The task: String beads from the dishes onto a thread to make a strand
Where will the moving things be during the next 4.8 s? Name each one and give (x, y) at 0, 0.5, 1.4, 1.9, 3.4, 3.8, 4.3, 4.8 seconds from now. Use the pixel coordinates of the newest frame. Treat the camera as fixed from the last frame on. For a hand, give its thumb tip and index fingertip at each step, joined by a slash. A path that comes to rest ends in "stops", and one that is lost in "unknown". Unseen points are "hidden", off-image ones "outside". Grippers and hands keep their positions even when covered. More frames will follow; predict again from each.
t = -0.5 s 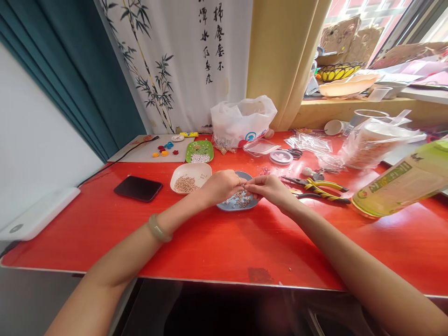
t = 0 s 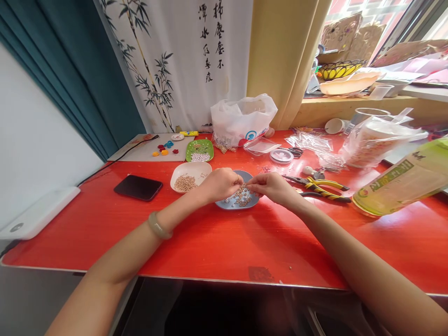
thread strung with pearl and gold beads: hidden (274, 191) (277, 157) (251, 149) (261, 157) (260, 158) (260, 161) (276, 195)
left hand: (239, 186)/(244, 189) (240, 190)/(243, 191) (280, 139)/(277, 142) (252, 135)/(250, 139) (260, 149)/(258, 154) (261, 150)/(259, 155) (261, 151)/(260, 157) (285, 178)/(285, 182)
right hand: (250, 188)/(247, 190) (264, 168)/(264, 173) (302, 78)/(289, 90) (256, 156)/(250, 155) (263, 163)/(262, 173) (261, 162)/(262, 175) (261, 158)/(262, 178) (276, 155)/(267, 156)

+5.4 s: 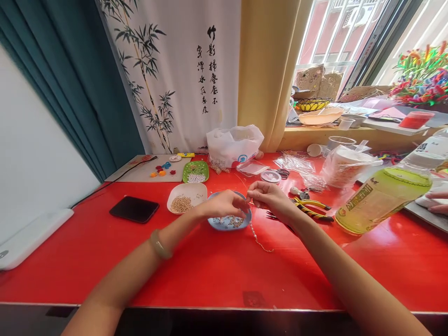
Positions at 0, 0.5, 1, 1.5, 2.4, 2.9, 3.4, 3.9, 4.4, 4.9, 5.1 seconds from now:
thread strung with pearl and gold beads: (255, 238) (255, 238) (255, 238) (258, 241) (264, 251) (265, 251) (265, 252) (264, 249) (262, 246) (261, 243) (261, 242)
left hand: (246, 218)/(253, 213) (227, 209)/(231, 209) (224, 208)/(228, 209) (228, 209)/(227, 210) (227, 193)/(227, 192) (226, 194)/(227, 191) (226, 193)/(226, 190) (225, 192)/(226, 185) (225, 191)/(227, 187) (225, 208)/(229, 210) (230, 213)/(231, 214)
right hand: (250, 192)/(250, 195) (240, 196)/(240, 201) (235, 196)/(235, 200) (236, 198)/(235, 202) (235, 207)/(236, 216) (236, 208)/(235, 216) (235, 208)/(234, 215) (231, 203)/(231, 212) (234, 200)/(231, 202) (240, 195)/(236, 197) (240, 196)/(236, 198)

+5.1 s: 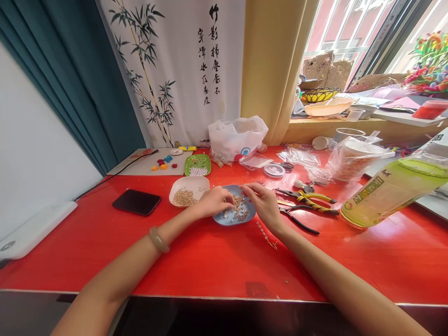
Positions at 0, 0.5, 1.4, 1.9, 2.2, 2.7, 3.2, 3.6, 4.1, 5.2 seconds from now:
thread strung with pearl and gold beads: (265, 235) (265, 238) (267, 242) (267, 242) (268, 242) (272, 243) (269, 240) (269, 236) (267, 231) (266, 229)
left hand: (233, 206)/(233, 207) (231, 186)/(231, 184) (227, 184)/(228, 179) (229, 185)/(230, 180) (229, 183)/(228, 179) (232, 186)/(231, 182) (234, 193)/(234, 190) (233, 191)/(235, 190) (240, 208)/(241, 209) (223, 203)/(226, 201)
right hand: (244, 188)/(240, 191) (240, 191)/(238, 199) (235, 197)/(237, 209) (235, 198)/(240, 210) (236, 199)/(238, 209) (237, 199)/(237, 208) (235, 195)/(233, 202) (243, 189)/(240, 192) (254, 179)/(250, 182) (252, 182)/(250, 180)

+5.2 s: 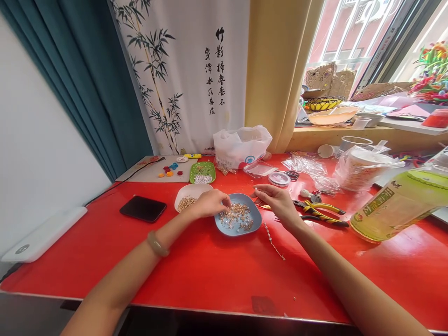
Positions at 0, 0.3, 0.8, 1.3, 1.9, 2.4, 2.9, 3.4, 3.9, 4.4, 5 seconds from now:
thread strung with pearl and gold beads: (271, 240) (271, 240) (272, 240) (278, 241) (280, 241) (280, 241) (279, 241) (276, 246) stops
left hand: (227, 211)/(230, 210) (228, 216)/(230, 214) (231, 208)/(233, 208) (231, 204)/(233, 202) (223, 208)/(227, 209) (223, 213)/(225, 214) (224, 212)/(224, 214) (234, 196)/(234, 193) stops
right hand: (256, 191)/(254, 189) (256, 191)/(253, 187) (255, 194)/(251, 188) (251, 198)/(247, 196) (251, 200)/(247, 200) (251, 201)/(248, 201) (251, 201)/(247, 201) (241, 207)/(238, 210) (239, 210)/(240, 221) stops

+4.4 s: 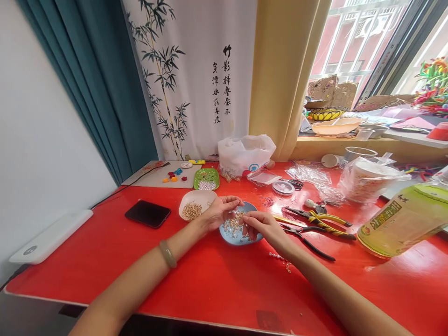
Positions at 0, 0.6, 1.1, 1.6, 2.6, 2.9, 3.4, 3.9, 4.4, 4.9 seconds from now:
left hand: (240, 203)/(240, 203) (239, 202)/(240, 202) (239, 202)/(240, 203) (240, 204)/(241, 205) (229, 216)/(230, 216) (242, 205)/(242, 203) (239, 203)/(240, 200) (239, 203)/(240, 201) (245, 211)/(244, 210) (246, 209)/(246, 211)
right hand: (243, 217)/(244, 229) (242, 218)/(245, 231) (242, 218)/(245, 232) (242, 216)/(244, 229) (251, 207)/(250, 205) (248, 211)/(248, 218) (248, 217)/(249, 222) (247, 218)/(250, 224) (246, 216)/(248, 224) (248, 214)/(244, 222)

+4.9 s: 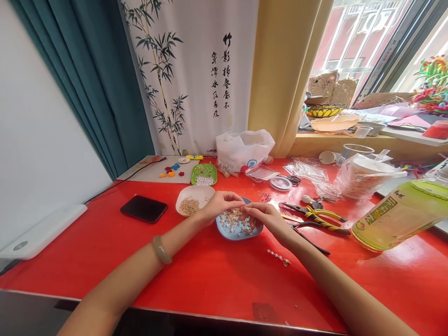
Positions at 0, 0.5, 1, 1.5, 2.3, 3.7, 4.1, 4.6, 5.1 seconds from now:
thread strung with pearl and gold beads: (279, 257) (270, 247) (250, 232) (239, 201) (240, 204) (268, 235) (280, 224) (284, 229) (276, 212)
left hand: (244, 204)/(244, 206) (254, 209)/(260, 213) (255, 216)/(259, 223) (237, 188)/(238, 189) (239, 192)/(243, 194) (272, 239)/(275, 241) (280, 256)/(281, 260) (292, 283)/(289, 290) (246, 206)/(247, 208)
right hand: (246, 209)/(242, 218) (259, 196)/(257, 201) (271, 187)/(270, 188) (247, 211)/(241, 212) (246, 209)/(242, 212) (276, 184)/(279, 187) (297, 178)/(298, 183) (299, 176)/(300, 180) (295, 177)/(292, 180)

